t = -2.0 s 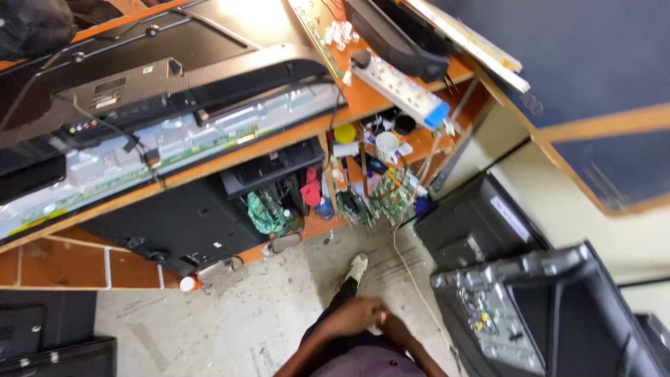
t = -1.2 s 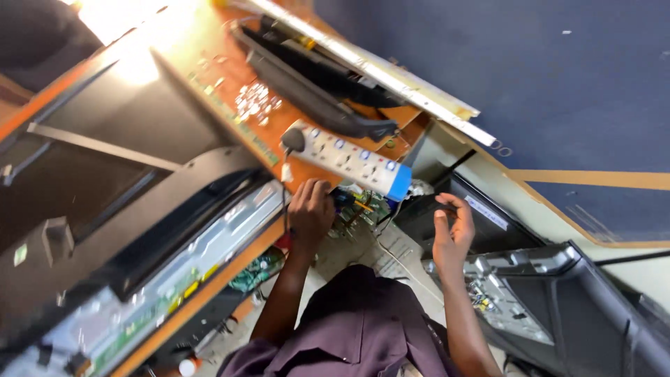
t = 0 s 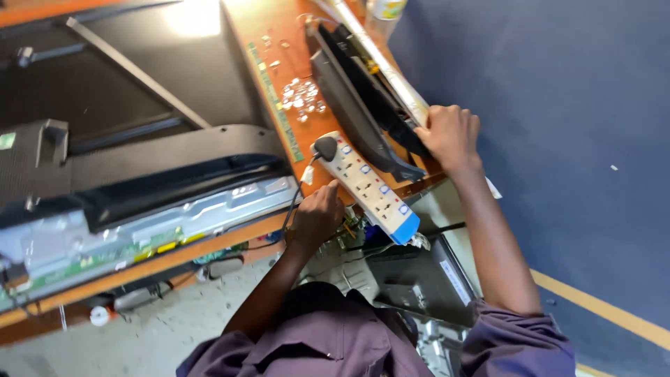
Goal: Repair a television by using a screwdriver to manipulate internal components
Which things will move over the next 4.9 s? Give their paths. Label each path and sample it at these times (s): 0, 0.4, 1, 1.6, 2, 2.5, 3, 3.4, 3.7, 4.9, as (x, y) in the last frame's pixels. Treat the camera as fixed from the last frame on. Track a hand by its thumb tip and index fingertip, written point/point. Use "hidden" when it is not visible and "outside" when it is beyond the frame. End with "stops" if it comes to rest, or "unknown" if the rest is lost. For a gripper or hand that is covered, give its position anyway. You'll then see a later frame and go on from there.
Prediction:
long screwdriver with yellow and black handle: (375, 69) (394, 157) (439, 359) outside outside (320, 284) (325, 280) (325, 279) (324, 280) (319, 299)
left hand: (337, 199)/(339, 183) (342, 189)/(342, 179) (325, 296)/(327, 293) (288, 308)/(257, 319) (292, 314)/(302, 308) (295, 219)/(312, 219) (301, 219)/(312, 223) (301, 220)/(312, 223) (301, 221)/(312, 225) (302, 226)/(314, 229)
right hand: (422, 125)/(434, 127) (430, 105)/(430, 104) (341, 307)/(347, 315) outside outside outside (378, 375)/(357, 374) (379, 371)/(354, 375) (376, 374)/outside outside

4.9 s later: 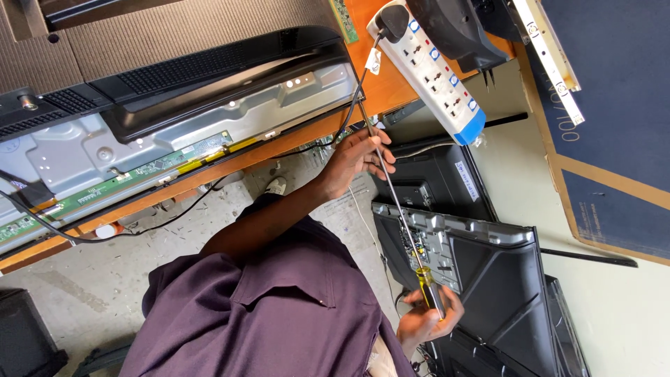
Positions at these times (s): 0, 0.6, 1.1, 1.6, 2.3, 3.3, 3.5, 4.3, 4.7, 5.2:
long screwdriver with yellow and black handle: (403, 217) (405, 215) (407, 217) (408, 215) (406, 215) (432, 243) (428, 245) (412, 250) (377, 253) (342, 244)
left hand: (378, 140)/(389, 144) (385, 149)/(382, 158) (379, 148)/(387, 148) (378, 151)/(393, 141) (367, 148)/(385, 133) (370, 101)/(364, 108) (365, 99)/(357, 106) (369, 115)/(357, 123) (317, 173)/(329, 170) (290, 161)/(307, 169)
right hand: (435, 314)/(445, 291) (408, 248)/(428, 237) (403, 211)/(405, 209) (402, 205)/(405, 209) (403, 202)/(396, 205) (432, 238)/(435, 239) (427, 241)/(429, 242) (413, 248)/(414, 247) (365, 233)/(363, 238) (331, 235)/(333, 235)

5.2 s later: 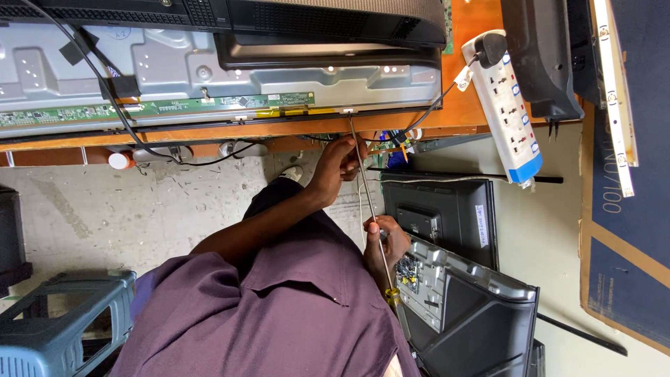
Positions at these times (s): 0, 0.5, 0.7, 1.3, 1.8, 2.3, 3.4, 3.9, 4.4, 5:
long screwdriver with yellow and black handle: (378, 236) (372, 236) (369, 238) (377, 243) (376, 254) (373, 241) (366, 235) stops
left hand: (356, 142)/(367, 155) (354, 141)/(363, 155) (353, 139)/(364, 156) (359, 134)/(362, 161) (356, 139)/(362, 161) (286, 179)/(292, 183) (263, 173)/(271, 175) (261, 174)/(268, 176) (257, 175)/(264, 176) (252, 176)/(259, 177)
right hand: (372, 223)/(370, 225) (367, 222)/(366, 227) (359, 223)/(364, 228) (419, 301)/(382, 272) (377, 315)/(395, 302) (379, 337)/(394, 332) (375, 229)/(361, 221) (373, 226)/(370, 216) (366, 224)/(370, 216) (366, 220)/(366, 216)

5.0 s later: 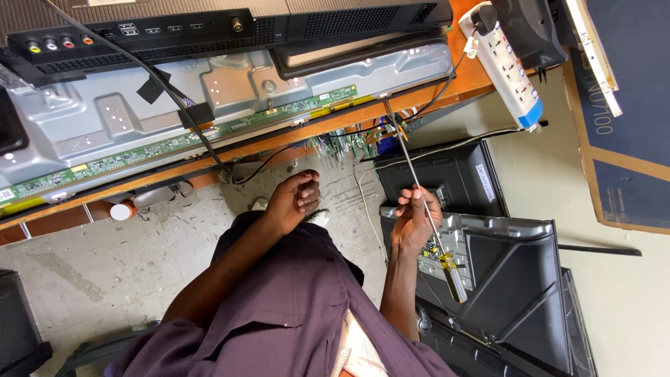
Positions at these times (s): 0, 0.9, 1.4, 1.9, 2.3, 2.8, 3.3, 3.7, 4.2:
long screwdriver with yellow and black handle: (425, 204) (425, 205) (421, 207) (419, 211) (415, 212) (415, 211) (407, 211) (416, 210) (419, 203)
left hand: (309, 178)/(316, 178) (305, 177)/(312, 176) (306, 178)/(312, 177) (402, 142)/(408, 156) (401, 140)/(407, 158) (401, 139)/(404, 151) (394, 138)/(399, 152) (398, 139)/(401, 154) (398, 135)/(406, 147)
right hand: (419, 192)/(416, 188) (433, 187)/(418, 181) (419, 190)/(412, 186) (412, 191)/(414, 182) (413, 191)/(403, 187) (408, 192)/(406, 185) (404, 220)/(413, 197) (462, 318)/(451, 286) (460, 292)/(453, 280)

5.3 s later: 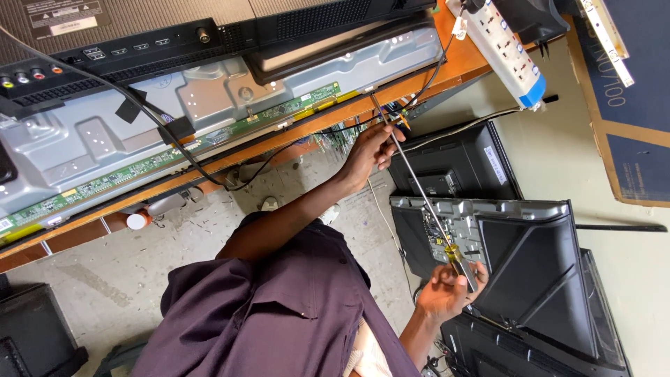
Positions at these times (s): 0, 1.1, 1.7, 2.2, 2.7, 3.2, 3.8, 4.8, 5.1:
long screwdriver with yellow and black handle: (424, 197) (417, 197) (420, 196) (414, 222) (395, 239) (351, 227) (337, 237) (360, 227) (349, 232)
left hand: (390, 127)/(401, 140) (394, 134)/(401, 144) (381, 134)/(391, 136) (354, 120)/(376, 129) (324, 149)/(334, 151) (305, 157)/(321, 165) (304, 150)/(319, 177) (304, 154)/(312, 171) (302, 153)/(312, 172)
right hand: (461, 277)/(476, 267) (439, 207)/(407, 209) (431, 199)/(412, 201) (424, 224)/(413, 227) (402, 238)/(397, 243) (357, 232)/(350, 236) (335, 263)/(336, 244) (398, 301)/(416, 279) (368, 254)/(360, 234)

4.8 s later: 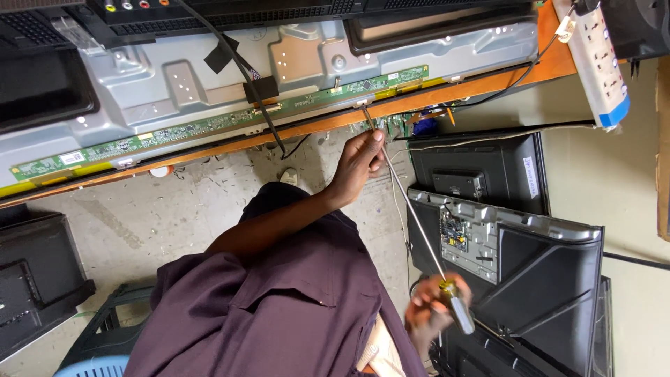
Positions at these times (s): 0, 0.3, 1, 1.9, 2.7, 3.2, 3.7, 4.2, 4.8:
long screwdriver with yellow and black handle: (417, 221) (403, 224) (407, 225) (406, 225) (402, 226) (403, 227) (403, 228) (406, 236) (409, 236)
left hand: (379, 137)/(380, 155) (374, 134)/(377, 156) (367, 133)/(385, 143) (365, 131)/(383, 138) (371, 134)/(385, 137) (373, 133)/(387, 138) (371, 133)/(386, 136) (368, 129)/(389, 128) (356, 116)/(372, 112)
right hand: (437, 299)/(458, 282) (417, 248)/(407, 226) (417, 228)/(392, 234) (414, 221)/(392, 228) (396, 215)/(396, 221) (397, 214)/(397, 219) (398, 214)/(397, 209) (400, 223)/(402, 217) (406, 229)/(408, 221)

